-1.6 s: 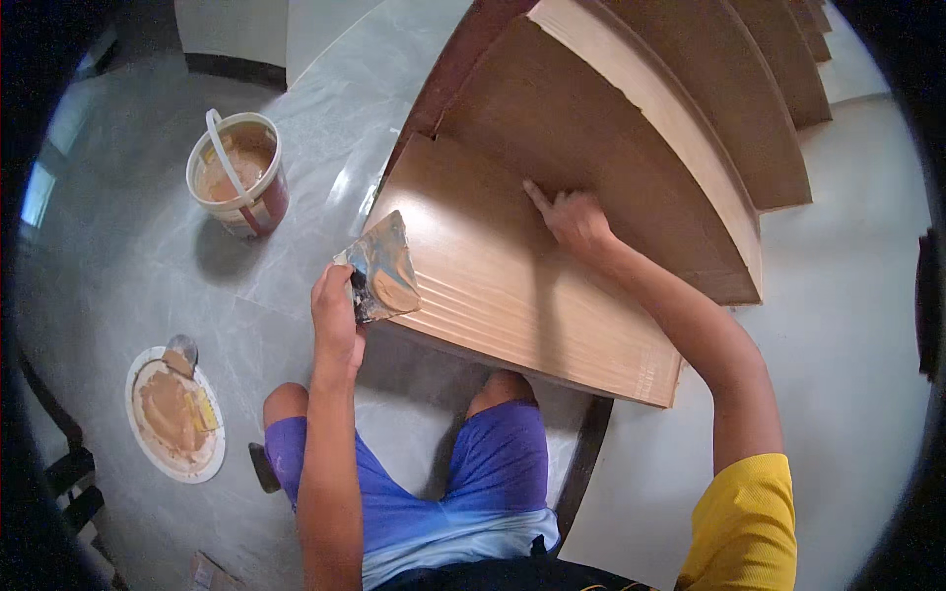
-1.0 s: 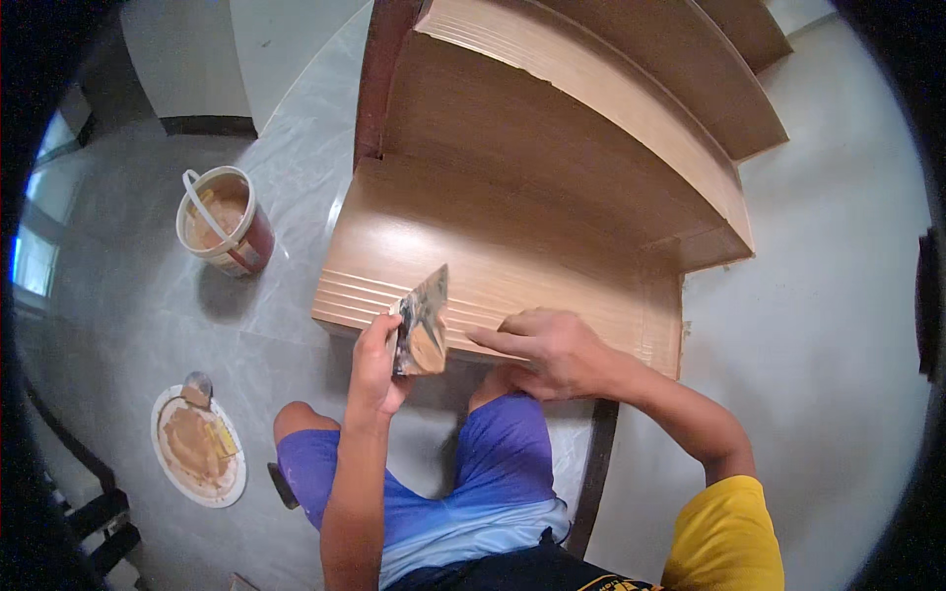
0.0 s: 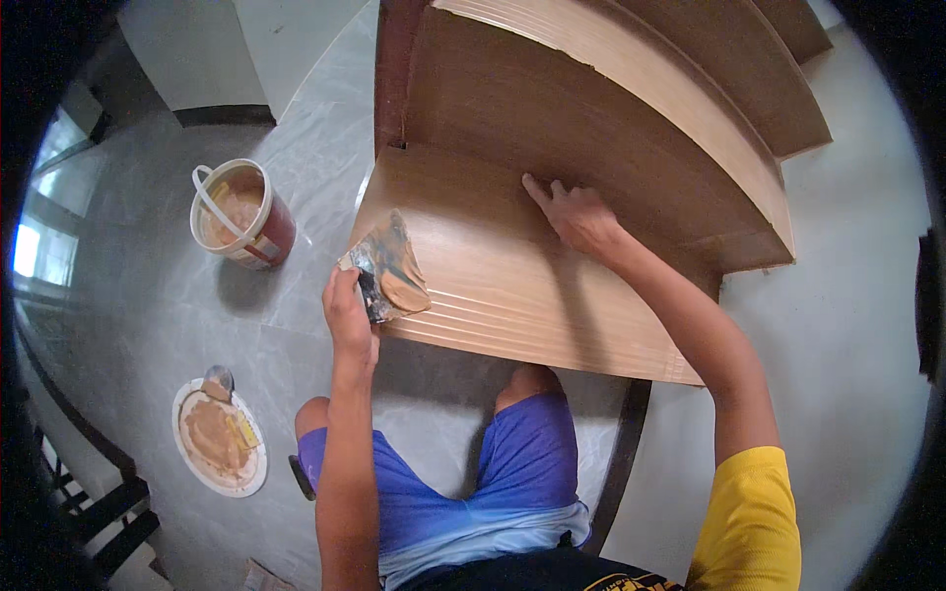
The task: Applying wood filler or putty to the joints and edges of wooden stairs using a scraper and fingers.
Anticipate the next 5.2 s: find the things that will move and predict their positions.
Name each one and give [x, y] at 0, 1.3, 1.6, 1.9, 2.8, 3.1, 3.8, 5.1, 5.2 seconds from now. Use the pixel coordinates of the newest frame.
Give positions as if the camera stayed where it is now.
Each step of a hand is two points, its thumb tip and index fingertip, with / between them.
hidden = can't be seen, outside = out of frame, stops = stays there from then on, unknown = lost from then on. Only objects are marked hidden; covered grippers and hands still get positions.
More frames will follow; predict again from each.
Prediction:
putty-covered metal scraper: [387, 272] [404, 286] [472, 331] [435, 344] [347, 379] [329, 374] [328, 348] [331, 366] [342, 375]
left hand: [351, 268]/[361, 261] [374, 283]/[382, 280] [436, 316]/[449, 305] [382, 326]/[392, 315] [307, 369]/[322, 352] [287, 360]/[301, 354] [294, 348]/[303, 327] [296, 368]/[308, 342] [309, 371]/[321, 345]
right hand: [560, 214]/[529, 181] [626, 285]/[615, 243] [538, 382]/[501, 311] [533, 378]/[473, 312] [421, 445]/[341, 408] [389, 429]/[323, 401] [452, 192]/[418, 162] [505, 205]/[477, 170] [493, 260]/[461, 214]

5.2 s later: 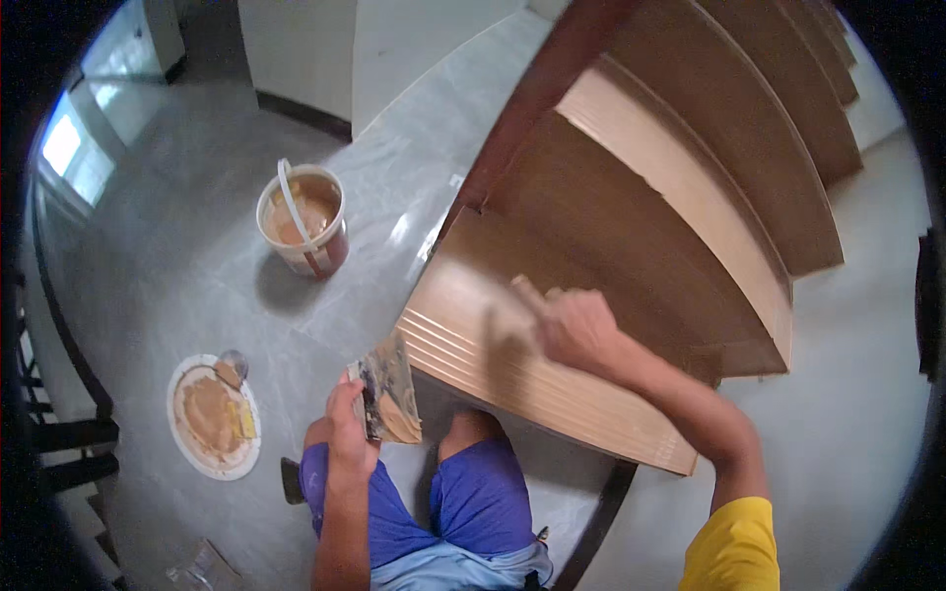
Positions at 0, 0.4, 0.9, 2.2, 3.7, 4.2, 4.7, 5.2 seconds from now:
putty-covered metal scraper: [387, 392] [418, 456] [397, 502] [530, 536] [587, 498] [561, 479] [545, 482] [538, 484]
left hand: [358, 379]/[374, 359] [393, 440]/[408, 452] [396, 494]/[403, 511] [533, 513]/[546, 512] [597, 481]/[596, 484] [572, 467]/[572, 464] [553, 470]/[557, 467] [546, 472]/[548, 470]
right hand: [546, 327]/[530, 280] [508, 519]/[496, 493] [496, 564]/[500, 549] outside/[578, 574] [605, 541]/[625, 532] [633, 463]/[636, 460] [641, 454]/[642, 457] [663, 459]/[667, 454]

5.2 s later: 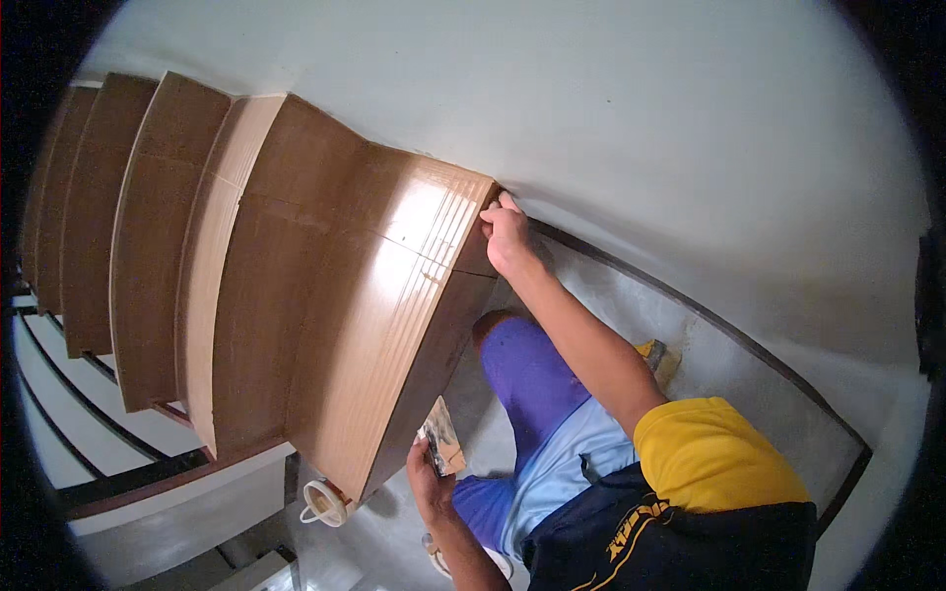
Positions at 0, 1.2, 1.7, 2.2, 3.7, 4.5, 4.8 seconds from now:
putty-covered metal scraper: [442, 439] [442, 439] [445, 436] [453, 455] [432, 425] [429, 429] [428, 434]
left hand: [424, 438]/[433, 425] [424, 441]/[435, 425] [427, 442]/[440, 426] [419, 454]/[428, 445] [412, 431]/[422, 417] stops
right hand: [485, 214]/[488, 194] [477, 220]/[474, 188] [497, 439]/[437, 437] [510, 470]/[444, 447] [487, 394]/[471, 389] [513, 225]/[517, 216] [504, 220]/[510, 211]

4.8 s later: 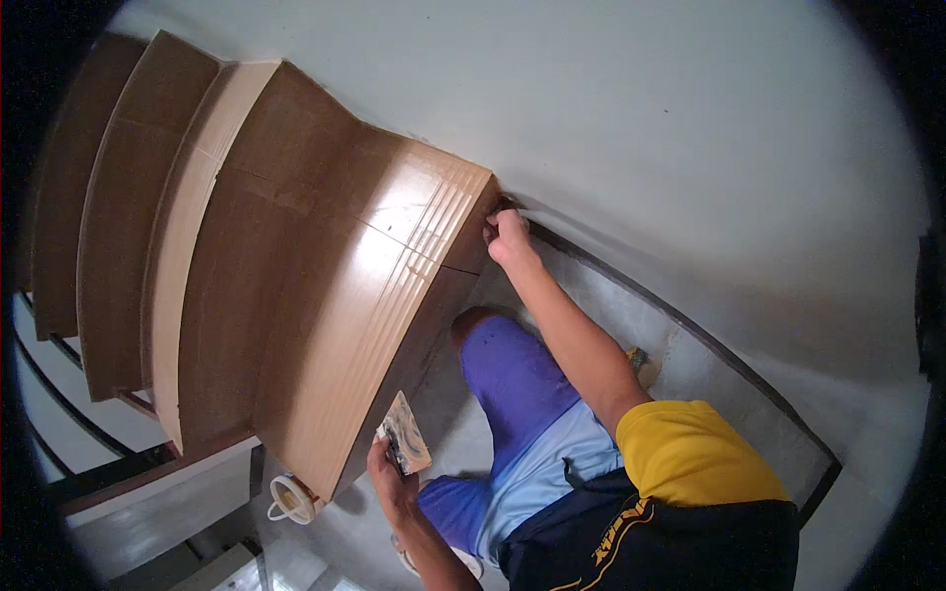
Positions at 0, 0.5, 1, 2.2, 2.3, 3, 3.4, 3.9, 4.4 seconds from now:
putty-covered metal scraper: [404, 436] [408, 438] [404, 441] [426, 482] [427, 482] [410, 483] [427, 467] [400, 468] [401, 464]
left hand: [384, 436]/[394, 419] [386, 439]/[395, 423] [384, 441]/[392, 426] [396, 488]/[403, 477] [396, 487]/[404, 476] [392, 488]/[397, 470] [396, 471]/[405, 457] [378, 470]/[389, 465] [384, 463]/[395, 464]
right hand: [490, 216]/[497, 207] [501, 222]/[504, 216] [479, 221]/[481, 192] [477, 510]/[427, 509] [479, 512]/[429, 511] [470, 492]/[417, 498] [466, 461]/[432, 468] [503, 259]/[506, 239] [502, 230]/[506, 214]

